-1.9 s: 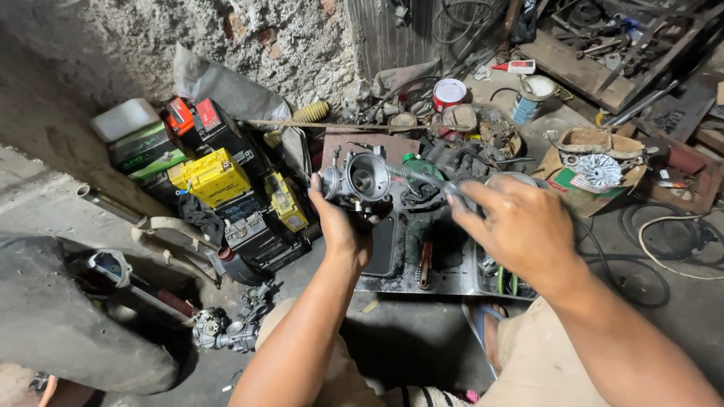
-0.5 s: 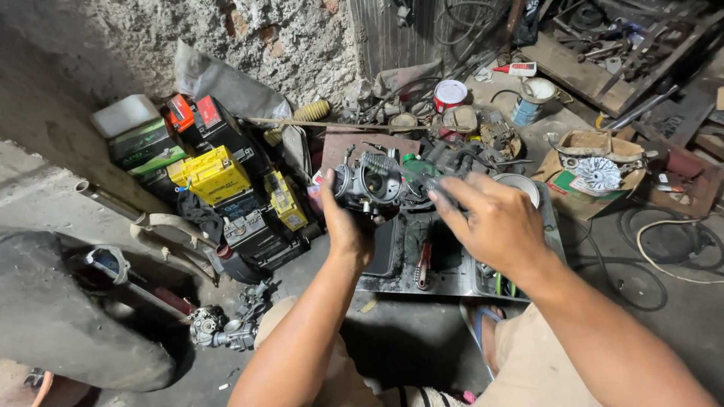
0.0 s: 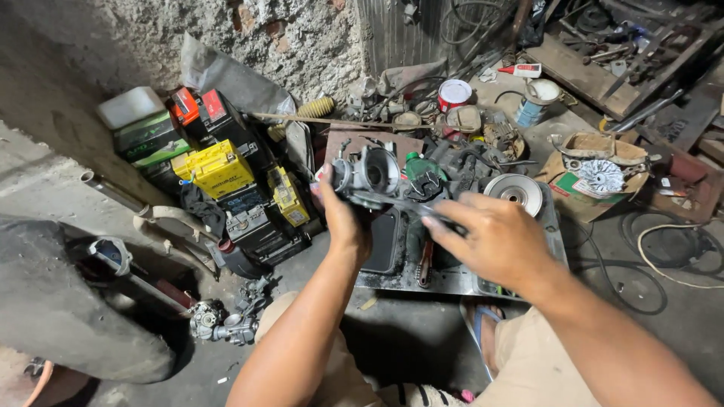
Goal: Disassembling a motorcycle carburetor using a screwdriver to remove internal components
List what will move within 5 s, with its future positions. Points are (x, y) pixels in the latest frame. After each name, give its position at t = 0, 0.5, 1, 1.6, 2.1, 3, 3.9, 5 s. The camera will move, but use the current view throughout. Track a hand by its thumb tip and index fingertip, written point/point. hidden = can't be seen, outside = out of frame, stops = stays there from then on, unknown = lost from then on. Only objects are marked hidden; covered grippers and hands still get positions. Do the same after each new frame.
silver metal carburetor body: (369, 175) (366, 179) (365, 174) (383, 175) (395, 176) (401, 182) stops
grimy toothbrush: (405, 205) (440, 166) (430, 167) (453, 160) (478, 147) (468, 170) (459, 178) (457, 175)
left hand: (326, 157)/(358, 161) (323, 150)/(358, 154) (322, 168)/(352, 157) (375, 173)/(337, 178) (396, 188)/(358, 154) (418, 204)/(364, 153) (417, 197)/(354, 148) (422, 199)/(358, 149)
right hand: (429, 225)/(436, 216) (456, 187)/(459, 173) (456, 198)/(452, 180) (474, 185)/(468, 162) (499, 171)/(502, 152) (490, 194)/(488, 174) (479, 202)/(481, 188) (475, 194)/(474, 182)

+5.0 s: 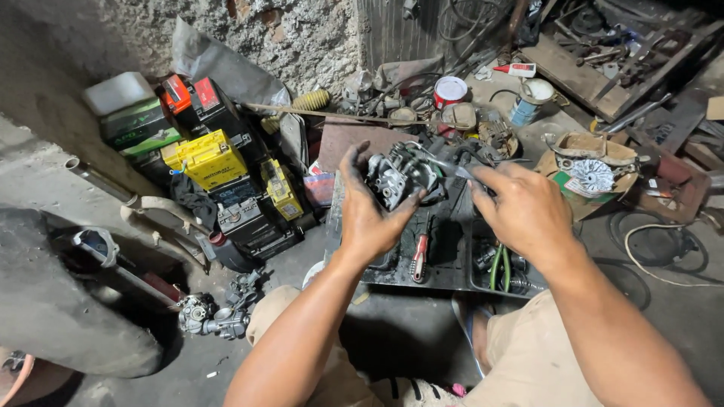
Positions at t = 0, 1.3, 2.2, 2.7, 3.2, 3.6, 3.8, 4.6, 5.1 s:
silver metal carburetor body: (400, 177) (372, 172) (364, 170) (363, 166) (360, 165) (374, 166) (369, 165) (373, 171) (355, 164)
grimy toothbrush: (457, 170) (464, 147) (441, 162) (452, 174) (437, 185) (414, 184) (420, 176) (407, 163) (423, 170)
left hand: (423, 193)/(359, 141) (337, 151)/(382, 162) (324, 154)/(355, 150) (326, 153)/(365, 159) (323, 157)/(359, 163) (337, 152)/(369, 164) (332, 149)/(361, 158) (338, 152)/(360, 159) (318, 159)/(369, 163)
right hand: (474, 189)/(474, 177) (481, 161)/(475, 160) (464, 184)/(468, 176) (465, 184)/(465, 180) (462, 201)/(463, 194) (436, 193)/(437, 186) (444, 194)/(444, 183) (421, 177)/(425, 170) (430, 177)/(433, 170)

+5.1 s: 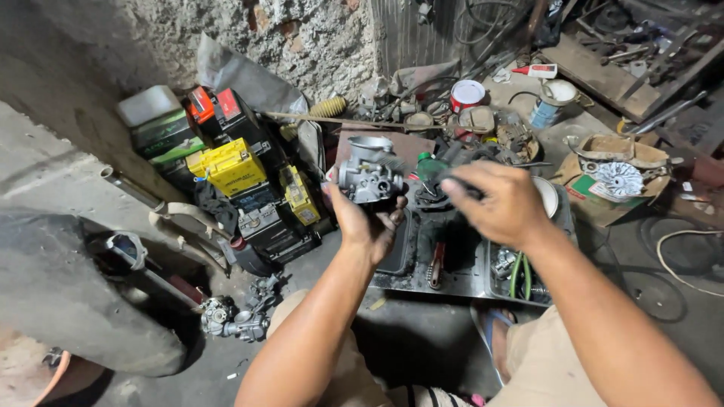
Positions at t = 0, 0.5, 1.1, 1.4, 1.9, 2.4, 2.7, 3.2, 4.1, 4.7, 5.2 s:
silver metal carburetor body: (369, 173) (381, 177) (384, 178) (380, 178) (387, 177) (385, 177) (385, 174) (374, 171) (384, 167) (392, 173) (414, 184)
grimy toothbrush: (436, 179) (481, 173) (436, 174) (447, 178) (437, 184) (438, 180) (428, 185) (416, 192) (432, 186) (462, 181) (436, 193)
left hand: (332, 169)/(382, 172) (347, 171)/(395, 188) (352, 171)/(396, 188) (345, 162)/(388, 177) (355, 166)/(387, 183) (349, 165)/(388, 184) (355, 169)/(385, 182) (344, 165)/(371, 171) (354, 165)/(364, 167) (356, 167)/(369, 165) (376, 167)/(407, 185)
right hand: (443, 186)/(446, 178) (479, 182)/(483, 172) (449, 188)/(453, 176) (465, 187)/(469, 177) (445, 200)/(452, 185) (448, 191)/(452, 180) (446, 203)/(452, 193) (428, 213)/(430, 204) (456, 204)/(465, 193) (486, 201)/(496, 179) (455, 204)/(459, 194)

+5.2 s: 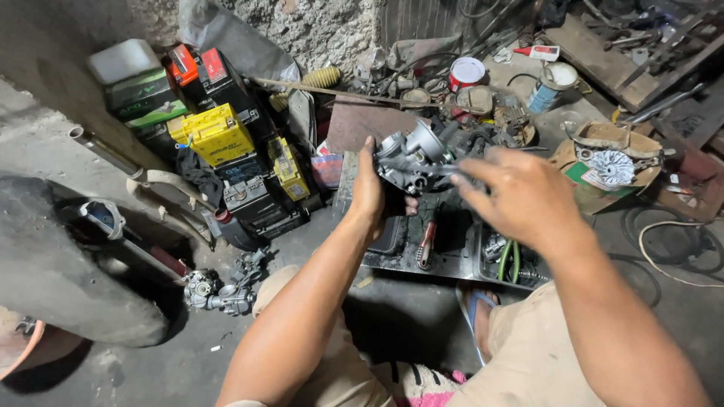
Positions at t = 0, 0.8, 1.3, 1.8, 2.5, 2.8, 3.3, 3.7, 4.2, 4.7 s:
silver metal carburetor body: (412, 159) (415, 160) (407, 157) (396, 143) (402, 141) (405, 147) stops
grimy toothbrush: (436, 170) (435, 173) (451, 155) (458, 135) (458, 157) (455, 171) (460, 182) (465, 156) (465, 148) (471, 151)
left hand: (373, 139)/(403, 161) (371, 137)/(407, 162) (362, 133)/(401, 161) (377, 144)/(343, 157) (421, 171)/(370, 130) (421, 189)/(370, 134) (423, 181)/(371, 129) (423, 182)/(373, 132) (429, 173)/(378, 135) (415, 182)/(368, 142)
right hand: (455, 181)/(459, 172) (463, 190)/(465, 179) (476, 174)/(476, 165) (483, 167)/(485, 153) (475, 181)/(486, 173) (470, 200)/(479, 190) (476, 207)/(483, 195) (481, 182)/(491, 170) (485, 177)/(495, 166) (496, 172)/(500, 163)

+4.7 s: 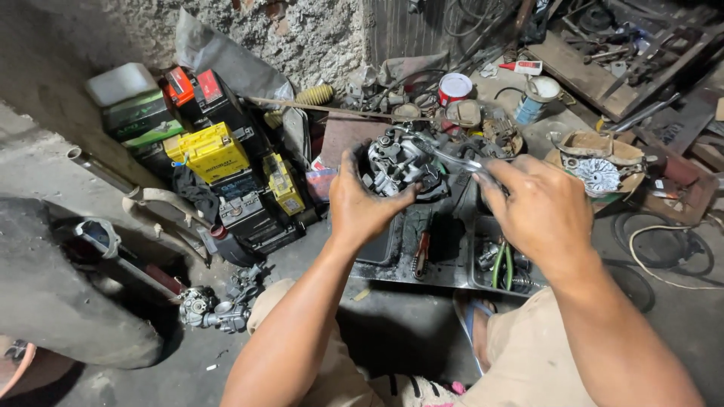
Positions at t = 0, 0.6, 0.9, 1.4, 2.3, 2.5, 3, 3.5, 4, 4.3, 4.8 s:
silver metal carburetor body: (397, 161) (396, 160) (387, 157) (388, 155) (373, 148) (382, 152) (368, 145) (368, 145) (384, 155) stops
grimy toothbrush: (459, 162) (460, 164) (455, 164) (454, 154) (448, 160) (448, 158) (454, 154) (454, 170) (445, 169) (447, 167) (430, 166)
left hand: (407, 193)/(360, 155) (408, 189)/(364, 148) (408, 185)/(361, 147) (411, 179)/(359, 144) (398, 167)/(344, 141) (405, 172)/(351, 140) (388, 161)/(346, 142) (384, 158)/(351, 146) (406, 176)/(353, 142) (408, 185)/(353, 137) (411, 192)/(345, 137)
right hand: (483, 181)/(487, 172) (479, 181)/(484, 174) (470, 185)/(477, 174) (475, 178)/(479, 167) (468, 188)/(476, 178) (464, 181)/(469, 172) (480, 184)/(484, 167) (476, 192)/(479, 173) (468, 190)/(474, 173) (469, 197)/(475, 177) (454, 206)/(446, 177)

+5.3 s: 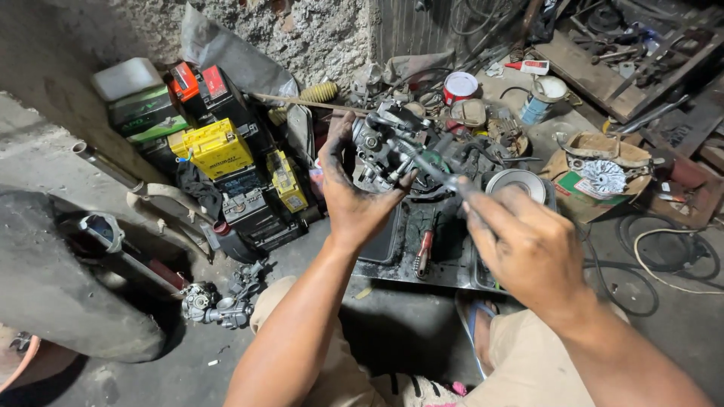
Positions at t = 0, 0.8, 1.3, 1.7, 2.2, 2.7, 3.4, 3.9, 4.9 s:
silver metal carburetor body: (386, 149) (391, 152) (399, 154) (395, 154) (398, 157) (400, 153) (404, 159) stops
grimy toothbrush: (439, 173) (459, 182) (458, 186) (461, 187) (450, 174) (459, 168) (446, 159) (461, 162) (453, 159)
left hand: (408, 176)/(346, 130) (417, 178)/(357, 136) (421, 181)/(363, 136) (415, 178)/(359, 133) (418, 181)/(362, 135) (414, 184)/(355, 139) (423, 189)/(365, 142) (424, 191)/(372, 139) (413, 190)/(365, 133)
right hand: (470, 212)/(463, 191) (483, 218)/(480, 187) (485, 219)/(475, 186) (490, 222)/(479, 189) (478, 217)/(470, 181) (481, 203)/(474, 176) (468, 192)/(458, 183) (490, 192)/(479, 182) (470, 183)/(463, 167)

